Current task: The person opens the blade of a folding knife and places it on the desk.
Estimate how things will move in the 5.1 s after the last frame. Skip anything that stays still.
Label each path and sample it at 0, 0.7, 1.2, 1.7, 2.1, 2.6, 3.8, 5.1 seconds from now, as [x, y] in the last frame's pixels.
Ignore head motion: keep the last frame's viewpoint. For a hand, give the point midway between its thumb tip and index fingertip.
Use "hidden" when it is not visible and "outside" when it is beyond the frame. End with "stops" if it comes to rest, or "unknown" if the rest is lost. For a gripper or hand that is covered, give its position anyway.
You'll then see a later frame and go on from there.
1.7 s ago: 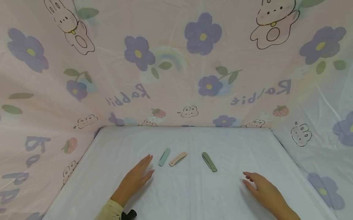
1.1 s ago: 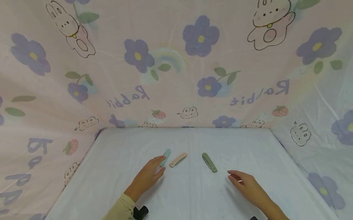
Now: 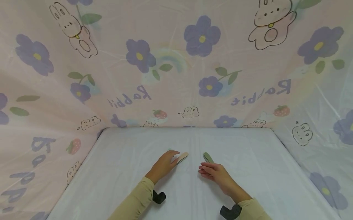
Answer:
peach folding knife: [181, 158] [181, 158] [183, 157] [185, 159] [185, 161] [188, 162] [196, 170] [195, 173]
left hand: [180, 157] [182, 157] [184, 158] [185, 160] [186, 157] [190, 157] [199, 166] [198, 170]
right hand: [204, 167] [192, 163] [191, 162] [191, 163] [191, 160] [193, 159] [200, 168] [201, 175]

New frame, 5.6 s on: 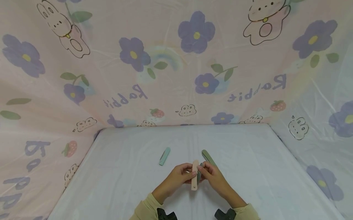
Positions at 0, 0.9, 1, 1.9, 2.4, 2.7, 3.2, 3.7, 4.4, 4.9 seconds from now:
peach folding knife: [195, 175] [195, 176] [195, 176] [192, 176] [191, 173] [190, 171] [191, 169] [191, 166] [191, 161] [193, 156]
left hand: [199, 171] [198, 173] [198, 173] [192, 170] [188, 166] [186, 165] [184, 164] [183, 163] [183, 159] [183, 154]
right hand: [201, 171] [202, 173] [202, 173] [206, 173] [209, 171] [209, 170] [210, 169] [211, 168] [211, 167] [212, 160]

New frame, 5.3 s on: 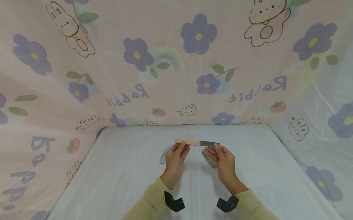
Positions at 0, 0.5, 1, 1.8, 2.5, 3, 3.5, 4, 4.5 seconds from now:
peach folding knife: [196, 143] [197, 134] [197, 137] [196, 142] stops
left hand: [186, 142] [188, 134] [190, 138] [189, 142] [189, 142] [189, 143] [195, 145] [203, 152] [205, 157]
right hand: [216, 146] [215, 137] [214, 139] [212, 143] [212, 143] [212, 143] [213, 142] [217, 151] [215, 154]

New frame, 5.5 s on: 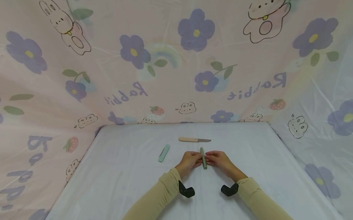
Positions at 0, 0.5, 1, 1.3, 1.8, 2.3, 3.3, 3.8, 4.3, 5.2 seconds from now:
olive green folding knife: [204, 158] [202, 158] [203, 157] [202, 158] [198, 171] [197, 177] [197, 177] [196, 176] [195, 173] [194, 166]
left hand: [204, 156] [204, 155] [203, 153] [203, 155] [200, 165] [199, 172] [199, 173] [197, 170] [193, 167] [189, 161]
right hand: [209, 156] [206, 157] [207, 154] [205, 156] [203, 168] [201, 175] [203, 175] [205, 173] [207, 171] [211, 166]

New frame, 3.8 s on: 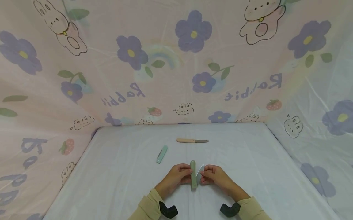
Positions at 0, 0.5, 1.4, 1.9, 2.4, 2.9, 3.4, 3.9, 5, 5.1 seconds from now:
olive green folding knife: [194, 177] [193, 174] [192, 167] [193, 164] [193, 162] [193, 159] [193, 157] [193, 156] [194, 149] [194, 148]
left hand: [195, 171] [191, 168] [187, 162] [185, 160] [184, 158] [183, 157] [183, 156] [183, 156] [183, 150] [183, 149]
right hand: [203, 174] [205, 171] [209, 167] [210, 166] [211, 164] [210, 164] [209, 162] [211, 160] [211, 151] [211, 150]

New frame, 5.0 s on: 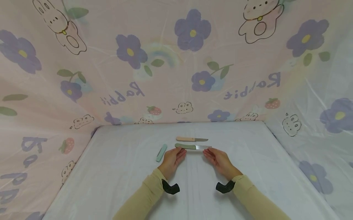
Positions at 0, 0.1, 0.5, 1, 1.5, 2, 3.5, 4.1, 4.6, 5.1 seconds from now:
left hand: [183, 148] [183, 148] [184, 146] [183, 145] [182, 145] [183, 146] [185, 146] [170, 136] [158, 142] [159, 151]
right hand: [210, 149] [210, 148] [210, 146] [209, 144] [207, 144] [207, 145] [209, 144] [205, 144] [190, 147] [182, 150]

